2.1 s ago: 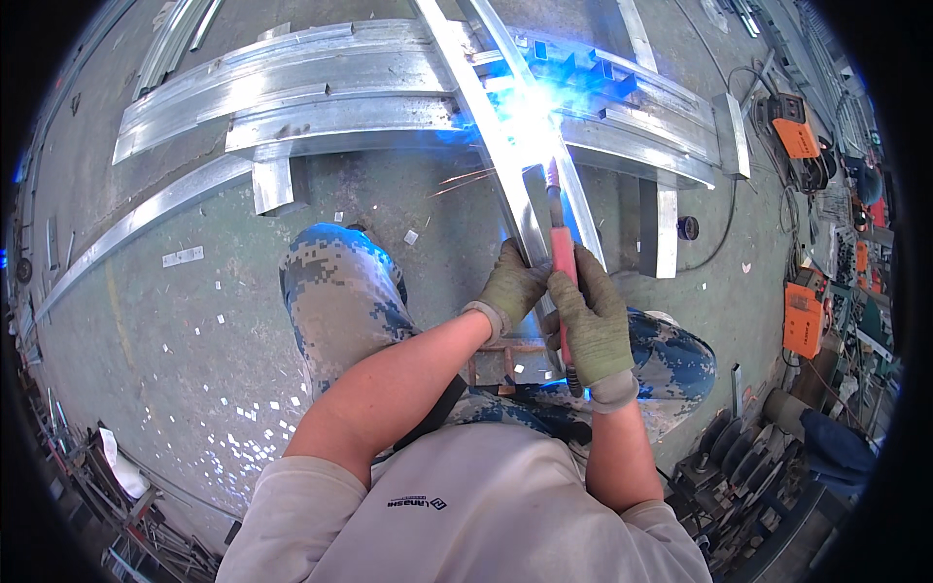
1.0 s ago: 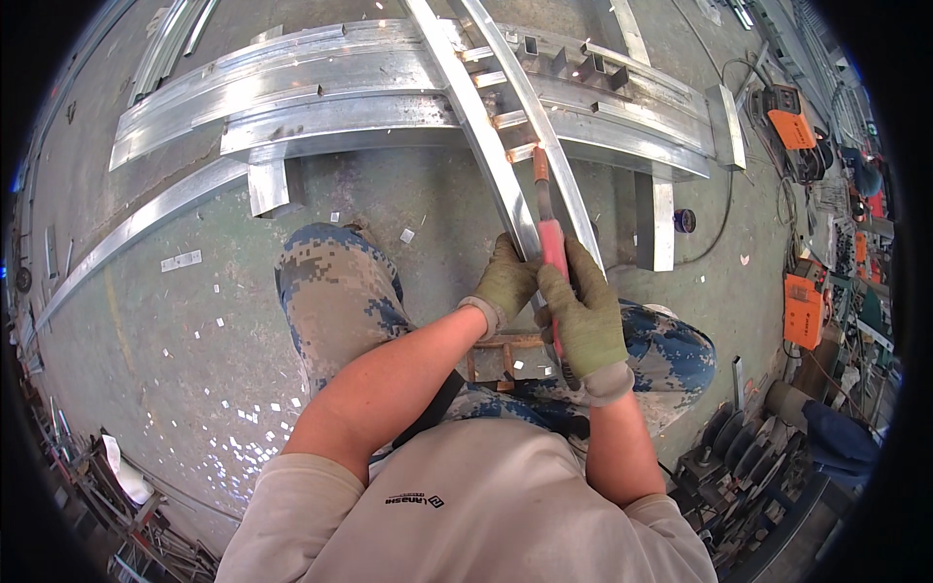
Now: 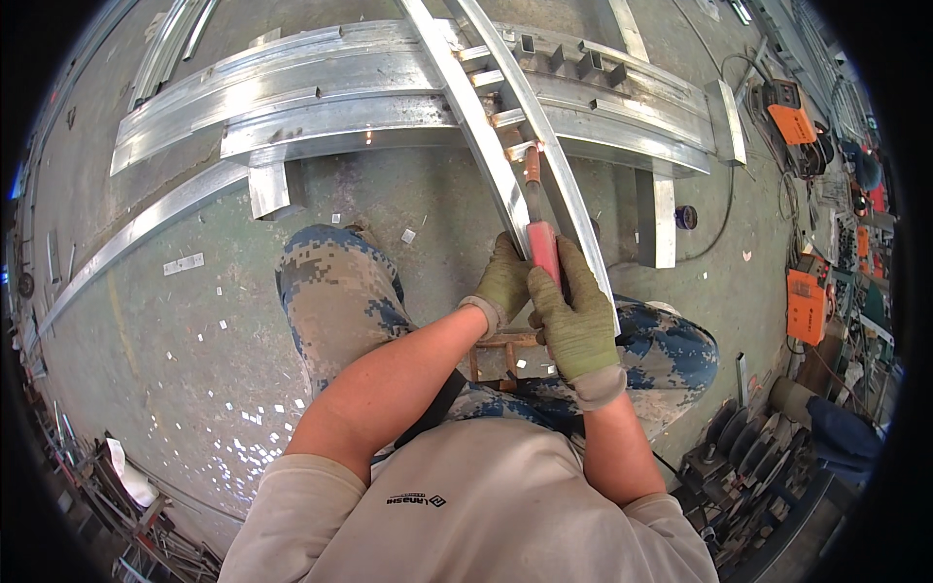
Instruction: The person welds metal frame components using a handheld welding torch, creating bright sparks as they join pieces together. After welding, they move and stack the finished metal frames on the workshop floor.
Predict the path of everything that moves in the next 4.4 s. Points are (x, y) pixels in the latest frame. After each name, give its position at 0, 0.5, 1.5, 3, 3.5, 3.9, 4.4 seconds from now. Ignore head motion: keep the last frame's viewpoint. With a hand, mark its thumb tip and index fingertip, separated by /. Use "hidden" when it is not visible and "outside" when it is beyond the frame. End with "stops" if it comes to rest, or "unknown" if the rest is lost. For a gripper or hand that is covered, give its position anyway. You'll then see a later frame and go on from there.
red-handled welding torch: (541, 239) (530, 241) (542, 191) (543, 191) (542, 197) (529, 196) (537, 189)
left hand: (530, 241)/(535, 234) (545, 249)/(535, 239) (559, 261)/(534, 243) (558, 259)/(535, 241) (542, 254)/(539, 241) (554, 271)/(528, 241) (551, 255)/(533, 239)
right hand: (536, 274)/(553, 240) (530, 280)/(548, 242) (540, 226)/(553, 210) (540, 227)/(552, 208) (541, 232)/(555, 213) (529, 233)/(550, 201) (536, 225)/(552, 206)

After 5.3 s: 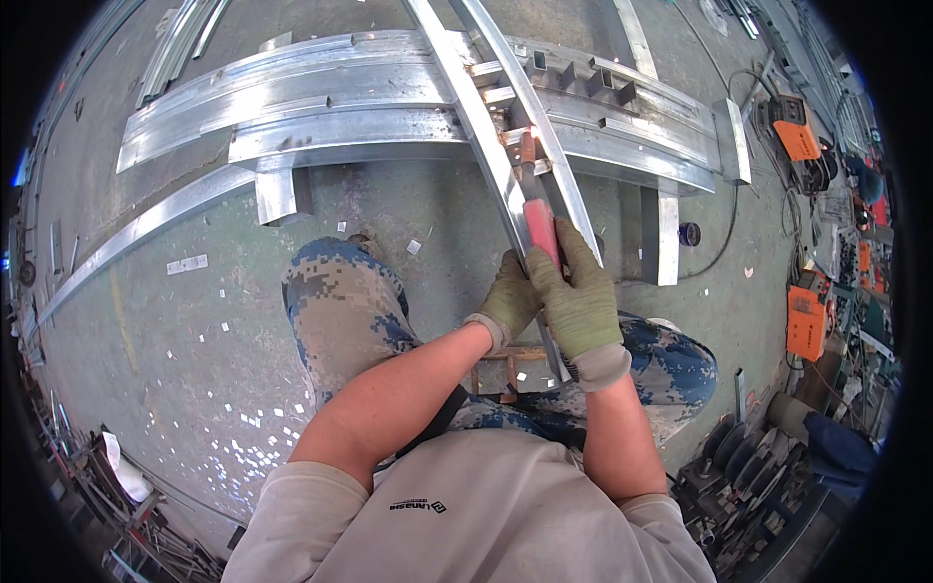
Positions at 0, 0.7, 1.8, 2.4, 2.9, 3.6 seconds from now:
red-handled welding torch: (538, 217) (552, 220) (658, 238) (547, 195) (551, 191) (551, 185)
left hand: (545, 272)/(531, 258) (565, 281)/(541, 258) (573, 267)/(543, 256) (583, 304)/(547, 282) stops
right hand: (535, 253)/(561, 222) (545, 255)/(568, 227) (660, 262)/(654, 249) (547, 230)/(564, 204) (552, 224)/(568, 204) (552, 218)/(566, 204)

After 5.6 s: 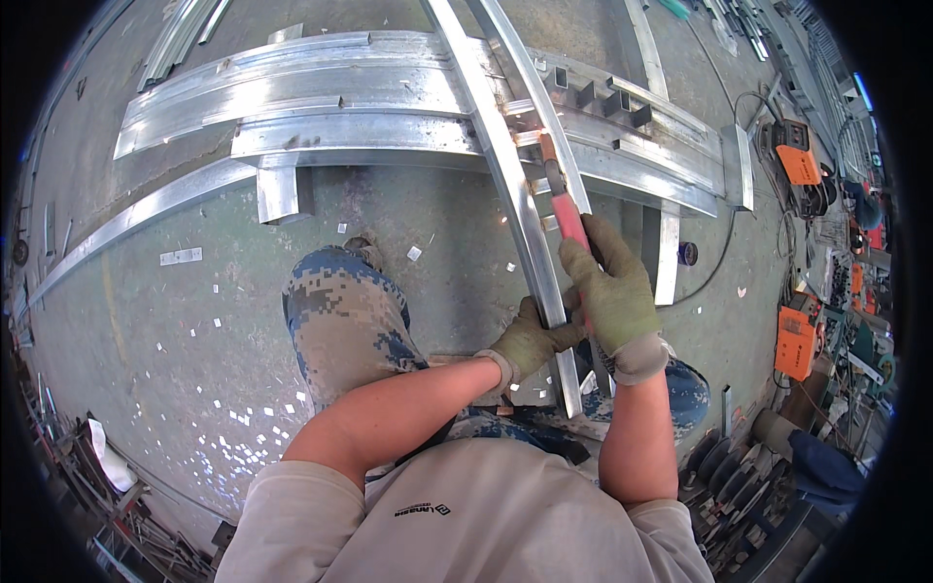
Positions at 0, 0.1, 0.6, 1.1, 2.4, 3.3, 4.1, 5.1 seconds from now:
red-handled welding torch: (566, 211) (565, 213) (563, 214) (561, 210) (551, 220) (645, 141) (557, 164) (554, 162)
right hand: (566, 245)/(577, 226) (566, 246)/(578, 227) (563, 249)/(579, 227) (559, 249)/(575, 232) (553, 255)/(574, 225) (632, 180)/(636, 167) (554, 189)/(571, 182) (553, 187)/(569, 182)

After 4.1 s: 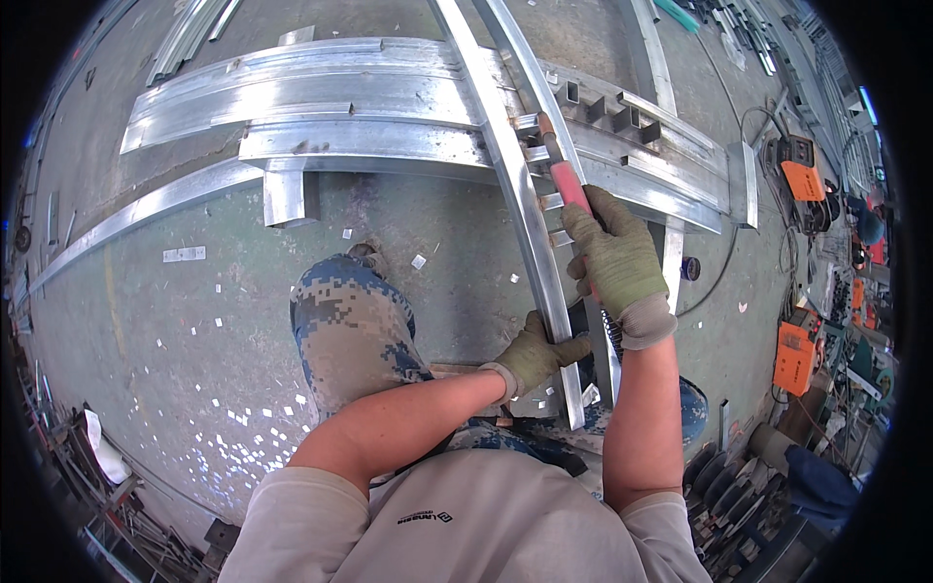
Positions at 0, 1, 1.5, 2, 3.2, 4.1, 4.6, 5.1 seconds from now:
right hand: (563, 206)/(580, 199) (562, 205)/(577, 198) (564, 214)/(579, 206) (564, 218)/(579, 207) (555, 226)/(578, 203) (564, 215)/(579, 204) (569, 211)/(582, 201) (571, 218)/(580, 209)

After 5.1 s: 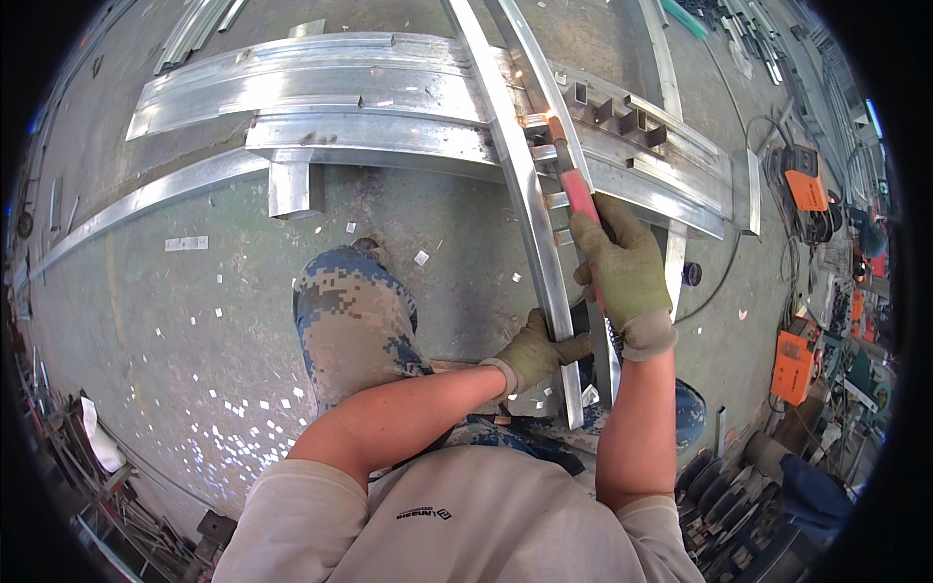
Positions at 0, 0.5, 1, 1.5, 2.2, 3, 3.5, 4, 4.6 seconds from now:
red-handled welding torch: (576, 188) (566, 192) (564, 193) (601, 226) (864, 387) (859, 386) (810, 370) (722, 349) (830, 379)
ladder-like metal frame with short rungs: (548, 168) (545, 167) (544, 167) (533, 162) (537, 155) (531, 151) (532, 161) (535, 169) (528, 161)
left hand: (585, 345)/(553, 313) (588, 344)/(557, 313) (592, 344)/(555, 313) (583, 330)/(560, 305) (566, 304)/(546, 292) (561, 294)/(542, 281) (552, 301)/(535, 298) (552, 306)/(535, 299) (549, 307)/(527, 297)
right hand: (576, 217)/(585, 209) (563, 223)/(585, 199) (561, 225)/(587, 201) (596, 267)/(612, 225) (833, 373)/(875, 370) (839, 387)/(860, 369) (804, 360)/(802, 354) (718, 341)/(713, 343) (826, 383)/(816, 376)

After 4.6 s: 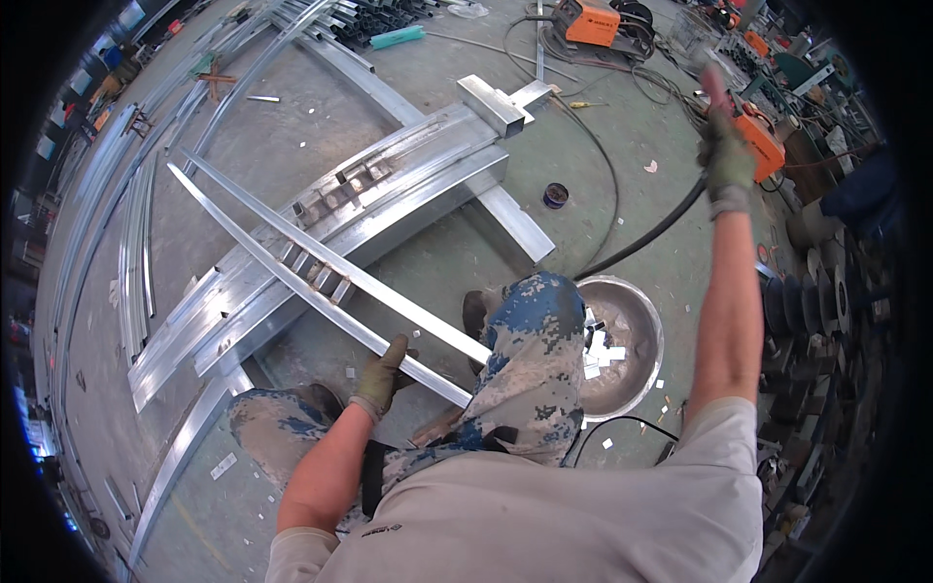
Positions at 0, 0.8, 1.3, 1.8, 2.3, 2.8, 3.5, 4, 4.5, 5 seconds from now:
red-handled welding torch: (717, 102) (561, 209) (564, 231) (554, 229) (544, 226) (544, 226) (544, 226) (544, 226) hidden hidden
ladder-like metal frame with short rungs: (312, 270) (321, 267) (323, 266) (318, 270) (314, 267) (314, 267) (282, 270) (256, 240) (251, 199) (268, 136)
left hand: (404, 336)/(407, 341) (407, 335)/(409, 337) (412, 334)/(417, 340) (410, 331)/(416, 336) (406, 332)/(409, 331) (397, 333)/(401, 333) (341, 351)/(351, 351) (261, 290)/(277, 297) (261, 270)/(272, 265) (270, 230)/(283, 226)
right hand: (715, 110)/(709, 121) (581, 233)/(591, 228) (575, 245)/(582, 246) (527, 225)/(524, 221) (428, 349)/(431, 292) (439, 358)/(437, 305) (384, 396)/(380, 354) (288, 342)/(303, 315) (280, 274)/(301, 260) (314, 178)/(324, 168)

